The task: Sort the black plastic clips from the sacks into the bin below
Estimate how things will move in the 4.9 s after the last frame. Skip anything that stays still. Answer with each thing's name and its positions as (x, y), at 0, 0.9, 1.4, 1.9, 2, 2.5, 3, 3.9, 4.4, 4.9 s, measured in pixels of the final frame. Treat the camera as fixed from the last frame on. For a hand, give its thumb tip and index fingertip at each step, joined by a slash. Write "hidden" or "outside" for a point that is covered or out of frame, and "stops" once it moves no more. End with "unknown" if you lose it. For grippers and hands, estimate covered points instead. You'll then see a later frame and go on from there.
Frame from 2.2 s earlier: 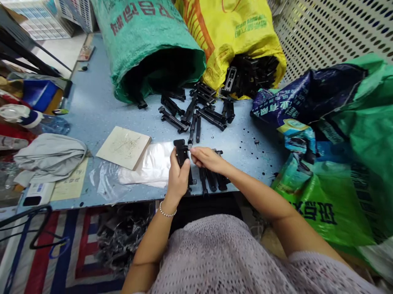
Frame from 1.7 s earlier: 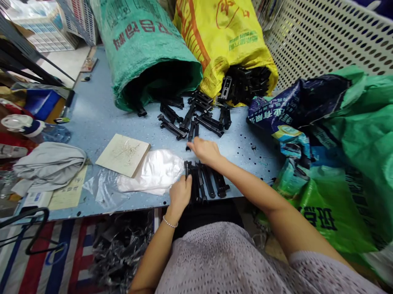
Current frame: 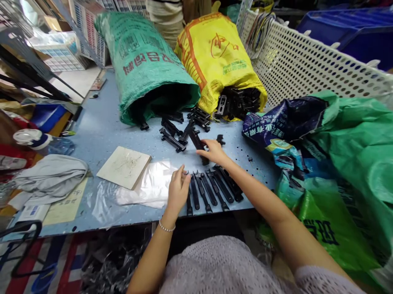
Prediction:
black plastic clip: (198, 145) (174, 173) (187, 190) (182, 184) (183, 181) (168, 174) (162, 175) (144, 205) (135, 216) hidden
black plastic clip: (189, 198) (189, 198) (189, 198) (189, 198) (189, 198) (189, 198) (189, 198) (189, 198) (189, 198) (198, 178)
small clear plastic bag: hidden hidden hidden hidden hidden hidden (151, 188) (145, 197) (135, 207) hidden
left hand: (190, 172)/(184, 162) (166, 167)/(171, 163) (185, 179)/(183, 173) (174, 174)/(181, 171) (173, 178)/(179, 172) (159, 187)/(160, 190) (148, 189)/(142, 189) (151, 221)/(154, 205) (152, 249)/(157, 230) (129, 251)/(124, 261)
right hand: (196, 149)/(199, 142) (189, 181)/(194, 185) (217, 164)/(216, 151) (200, 186)/(198, 170) (190, 199)/(187, 183) (176, 184)/(172, 181) (169, 184)/(165, 184) (161, 206)/(158, 209) (157, 241)/(151, 226) (203, 182)/(204, 177)

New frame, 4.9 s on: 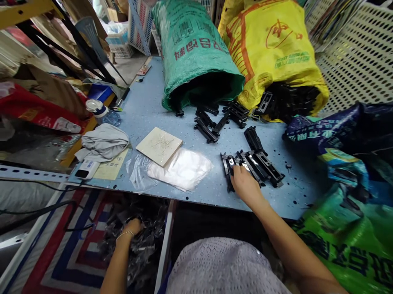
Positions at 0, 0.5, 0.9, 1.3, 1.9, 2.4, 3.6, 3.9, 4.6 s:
black plastic clip: (228, 171) (219, 164) (198, 164) (191, 175) hidden hidden hidden hidden hidden
black plastic clip: (245, 173) (245, 173) (245, 173) (245, 173) (239, 176) (207, 159) hidden hidden hidden
black plastic clip: (256, 167) (256, 167) (256, 167) (256, 167) (256, 167) (256, 167) (253, 163) (247, 168) (198, 155)
left hand: (152, 219)/(147, 226) (190, 171)/(188, 174) (178, 173)/(185, 163) (193, 198)/(200, 180) (147, 232)/(147, 233) (190, 166)/(189, 169) (149, 246)/(152, 242) unknown
right hand: (233, 177)/(234, 173) (223, 173)/(221, 170) (203, 173)/(202, 171) (198, 184)/(196, 183) (248, 183)/(249, 180) (209, 167)/(209, 164) (253, 172)/(250, 166) (256, 175)/(254, 165) (200, 166)/(198, 164)

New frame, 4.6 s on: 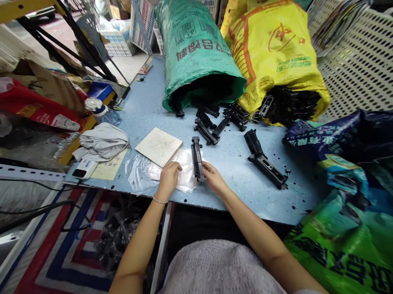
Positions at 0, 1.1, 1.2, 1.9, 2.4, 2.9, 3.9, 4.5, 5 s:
black plastic clip: (269, 171) (260, 172) (251, 176) (228, 167) (215, 153) (200, 171) (205, 167) (143, 237) hidden
right hand: (199, 168)/(197, 166) (257, 173)/(261, 169) (252, 173)/(255, 177) (237, 175)/(234, 172) (217, 169)/(217, 172) (209, 171)/(211, 172) (206, 176)/(205, 183) (192, 202)/(187, 198) (207, 190)/(204, 189)

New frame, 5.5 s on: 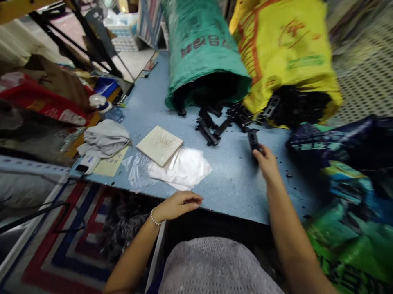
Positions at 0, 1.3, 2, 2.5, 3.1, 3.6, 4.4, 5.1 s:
black plastic clip: (255, 145) (245, 175) (267, 184) stops
black plastic clip: hidden (210, 120) (216, 171) (217, 172) (255, 186) stops
black plastic clip: hidden hidden (210, 131) (210, 131) (205, 153) (208, 161) (240, 178) (240, 178)
black plastic clip: hidden hidden (214, 115) (214, 115) (214, 115) (214, 115) (207, 146) hidden
left hand: (199, 203)/(205, 198) (247, 182)/(241, 168) (226, 157)/(227, 163) (224, 161)/(223, 168) (205, 146)/(210, 147) (213, 151)/(214, 155) (198, 139)/(206, 136) unknown
right hand: (254, 149)/(255, 144) (223, 121)/(229, 119) (224, 150)/(226, 152) (221, 164)/(223, 170) (218, 153)/(217, 163) (215, 173)/(217, 178) (222, 148)/(213, 163) (214, 172)/(218, 175)

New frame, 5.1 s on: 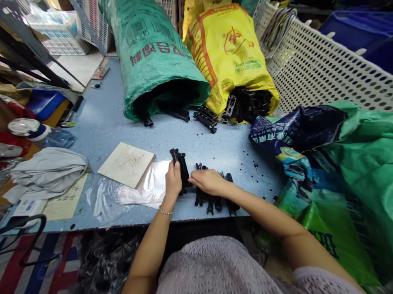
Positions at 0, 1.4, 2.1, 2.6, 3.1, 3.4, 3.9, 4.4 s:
black plastic clip: hidden hidden (203, 183) (203, 183) (203, 183) (203, 183) (203, 183) (197, 191)
black plastic clip: (206, 120) (175, 174) (188, 189) (194, 178) (171, 170) (166, 199) (136, 222) hidden
right hand: (189, 185)/(194, 185) (183, 190)/(190, 191) (209, 199)/(206, 180) (196, 194)/(193, 185) (172, 184)/(171, 183) (177, 201)/(171, 211) (162, 247)/(154, 230) (206, 195)/(207, 190)

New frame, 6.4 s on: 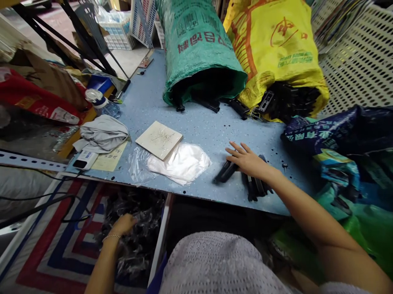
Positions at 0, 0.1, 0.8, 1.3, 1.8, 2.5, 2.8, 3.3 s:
black plastic clip: (252, 188) (252, 188) (252, 188) (252, 188) (252, 188) (217, 167) (201, 150) (204, 147)
black plastic clip: (226, 171) (217, 158) (201, 149) (186, 167) hidden hidden hidden hidden
left hand: (141, 220)/(135, 227) (163, 188)/(162, 195) (176, 163)/(182, 160) (186, 191)/(195, 174) (122, 242)/(124, 240) (197, 164)/(196, 168) (187, 162)/(183, 162) (191, 163)/(189, 162)
right hand: (234, 165)/(226, 161) (224, 167)/(222, 159) (200, 162)/(199, 156) (187, 184)/(184, 173) (229, 182)/(223, 178) (222, 172)/(219, 168) (203, 157)/(199, 157) (204, 155)/(202, 155)

